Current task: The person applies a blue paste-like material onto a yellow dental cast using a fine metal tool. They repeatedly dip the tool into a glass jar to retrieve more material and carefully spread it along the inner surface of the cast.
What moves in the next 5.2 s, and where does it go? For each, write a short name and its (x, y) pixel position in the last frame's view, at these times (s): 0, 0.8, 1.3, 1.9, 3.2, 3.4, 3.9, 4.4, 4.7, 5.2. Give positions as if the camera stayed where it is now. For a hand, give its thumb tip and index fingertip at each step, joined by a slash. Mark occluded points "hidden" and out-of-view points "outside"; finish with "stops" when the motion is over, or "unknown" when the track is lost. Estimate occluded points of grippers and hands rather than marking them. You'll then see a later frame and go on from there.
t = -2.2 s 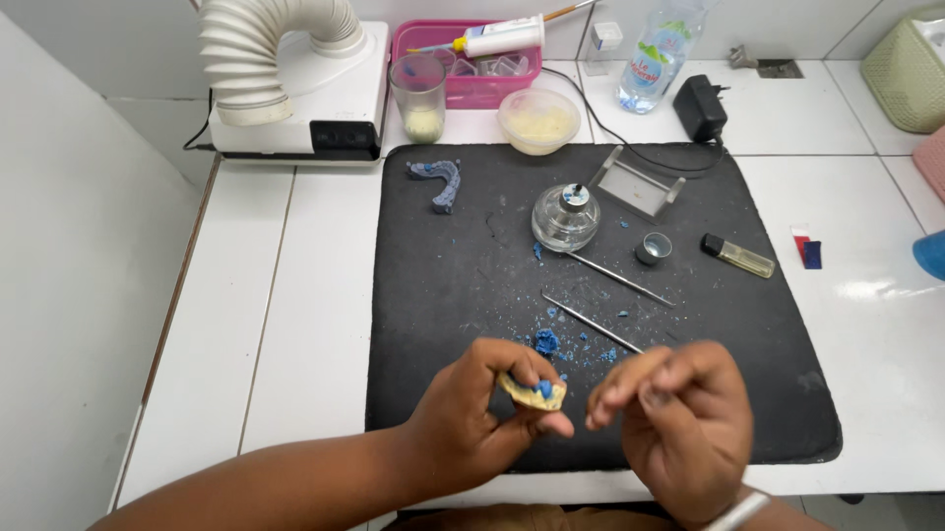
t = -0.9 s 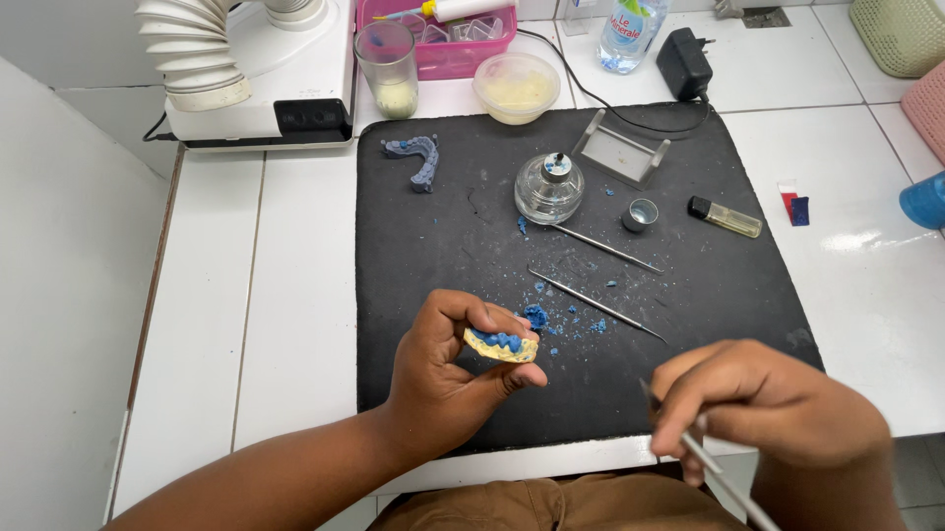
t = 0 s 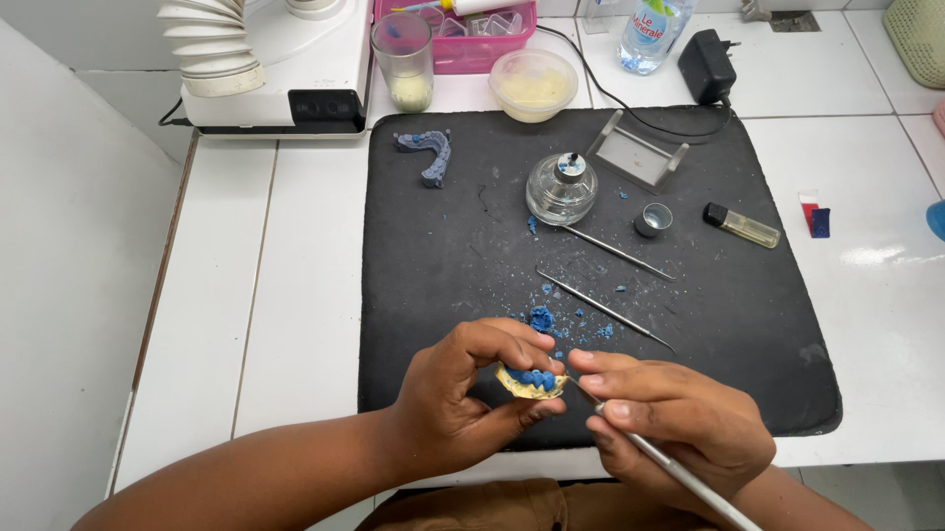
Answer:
yellow dental cast with blue wax: (530, 383) (532, 393) (530, 392) (539, 399) (540, 412) (540, 411) (541, 408) (530, 382) (509, 359) (540, 386)
metal craft knife with pointed blade: (661, 460) (637, 468) (628, 474) (649, 470) (636, 484) (642, 480) (677, 473) (663, 453) (657, 436) (656, 465)
left hand: (558, 418)/(523, 361) (555, 414)/(525, 374) (558, 411)/(520, 372) (574, 422)/(524, 379) (567, 429)/(522, 396) (571, 431)/(526, 394) (572, 445)/(525, 382) (531, 416)/(553, 339) (513, 376)/(534, 310) (544, 418)/(568, 346)
right hand: (595, 427)/(613, 399) (570, 433)/(590, 422) (563, 427)/(584, 418) (575, 437)/(596, 428) (576, 441)/(603, 440) (578, 440)/(599, 436) (605, 442)/(618, 425) (595, 414)/(609, 389) (600, 394)/(618, 381) (604, 453)/(628, 441)

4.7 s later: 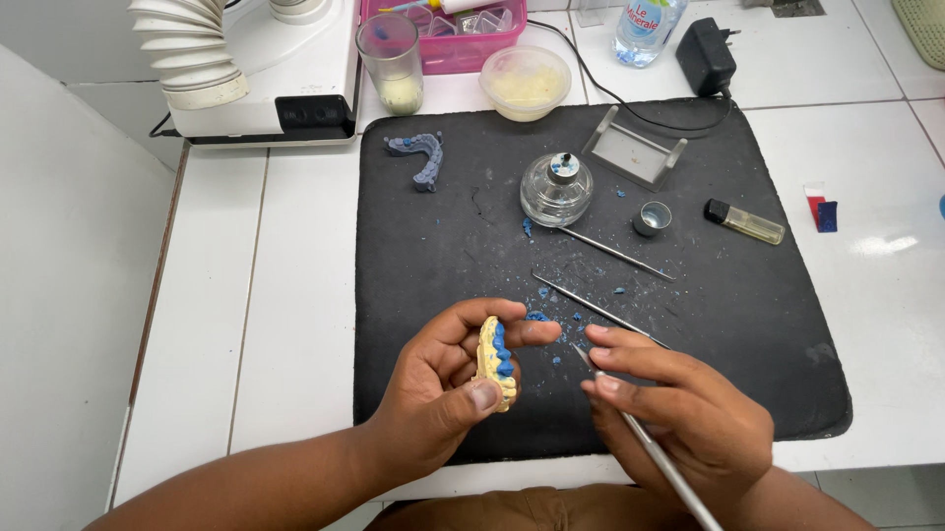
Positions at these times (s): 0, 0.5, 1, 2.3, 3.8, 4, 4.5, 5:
yellow dental cast with blue wax: (496, 363) (527, 390) (535, 389) (532, 391) (535, 397) (538, 393) (530, 401) (528, 405)
metal craft knife with pointed blade: (647, 441) (645, 472) (631, 468) (617, 473) (618, 482) (624, 483) (675, 481) (671, 483)
left hand: (499, 382)/(522, 311) (531, 424)/(557, 349) (521, 385)/(560, 353) (533, 404)/(555, 361) (534, 413)/(558, 369) (540, 409)/(564, 365) (521, 432)/(541, 349) (528, 443)/(533, 367)
right hand: (590, 397)/(607, 385) (593, 458)/(616, 447) (576, 451)/(596, 434) (558, 439)/(585, 436) (569, 453)/(590, 450) (578, 457)/(601, 456) (606, 469)/(621, 450) (604, 469)/(617, 456)

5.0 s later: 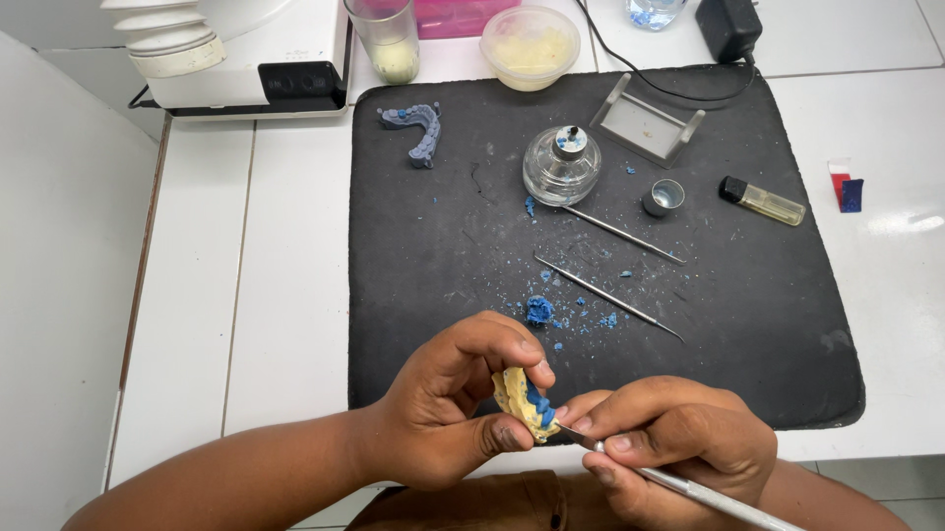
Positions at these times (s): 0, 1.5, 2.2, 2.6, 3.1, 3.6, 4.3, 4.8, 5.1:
metal craft knife with pointed blade: (673, 482) (650, 485) (658, 477) (654, 476) (664, 476) stops
left hand: (524, 442)/(530, 363) (541, 440)/(523, 375) (535, 434)/(520, 361) (539, 434)/(523, 361) (533, 442)/(521, 370) (537, 445)/(526, 379) (542, 449)/(530, 385) (536, 444)/(526, 375) (534, 443)/(520, 375)

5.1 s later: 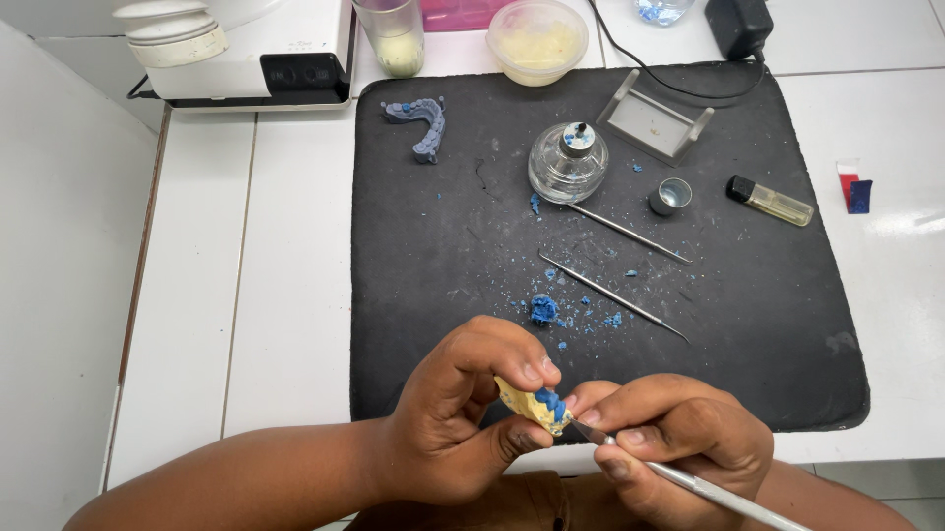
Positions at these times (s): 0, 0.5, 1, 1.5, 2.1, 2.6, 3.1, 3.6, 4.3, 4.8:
yellow dental cast with blue wax: (536, 406) (541, 411) (544, 416) (548, 419) (545, 421) (550, 418) (551, 423) (555, 424) (532, 395) (531, 392)
metal craft knife with pointed blade: (679, 478) (682, 479) (679, 480) (678, 483) (677, 482) (673, 487) (676, 486) (676, 489) (703, 457) (636, 419)
left hand: (540, 445)/(527, 376) (543, 446)/(527, 382) (551, 444)/(532, 398) (557, 444)/(535, 402) (550, 454)/(530, 399) (555, 448)/(525, 401) (556, 452)/(523, 409) (559, 449)/(530, 411) (532, 424)/(545, 342) (528, 453)/(555, 343)
right hand: (611, 456)/(631, 450) (614, 457)/(634, 450) (608, 457)/(633, 456) (607, 462)/(632, 463) (615, 460)/(640, 459) (609, 467)/(631, 469) (611, 463)/(636, 462) (611, 467)/(632, 465) (648, 400)/(633, 379) (598, 410)/(542, 422)

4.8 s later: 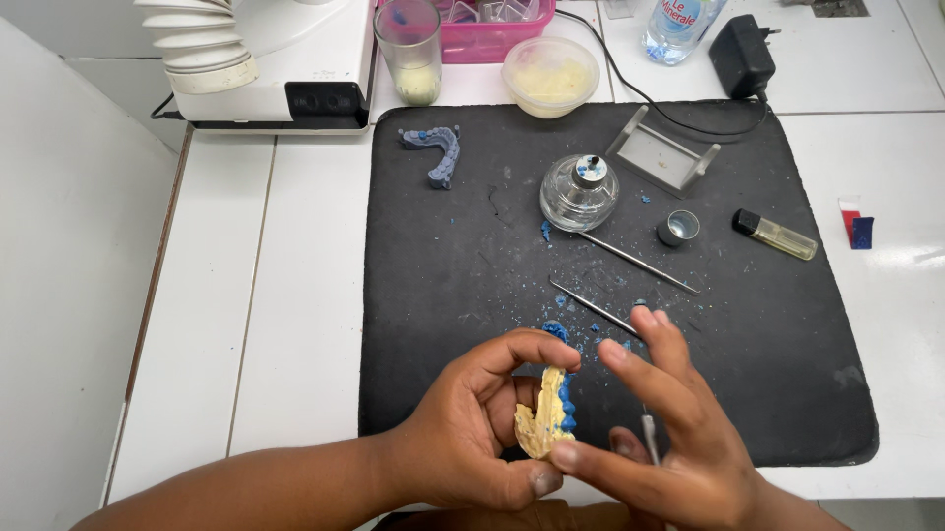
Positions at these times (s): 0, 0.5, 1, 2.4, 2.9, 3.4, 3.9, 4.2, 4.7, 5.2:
yellow dental cast with blue wax: (548, 413) (561, 401) (583, 440) (571, 421) (569, 423) (569, 421) (558, 423) (552, 431) (563, 441) (562, 439)
metal craft knife with pointed blade: (651, 442) (708, 468) (728, 481) (611, 476) (611, 478) (659, 508) (652, 495) (651, 487) (645, 483) (639, 477)
left hand: (546, 473)/(571, 365) (546, 439)/(585, 349) (545, 470)/(605, 400) (559, 455)/(608, 370) (558, 455)/(606, 373) (563, 461)/(601, 376) (540, 436)/(605, 368) (525, 395)/(596, 383) (532, 412)/(590, 401) (534, 410)/(588, 399)
right hand: (613, 432)/(560, 442) (703, 475)/(703, 419) (725, 507)/(724, 481) (604, 486)/(608, 470) (602, 488)/(611, 477) (601, 501)/(598, 489) (615, 493)/(633, 476) (611, 480)/(635, 457) (613, 481)/(615, 451) (604, 473)/(622, 447)

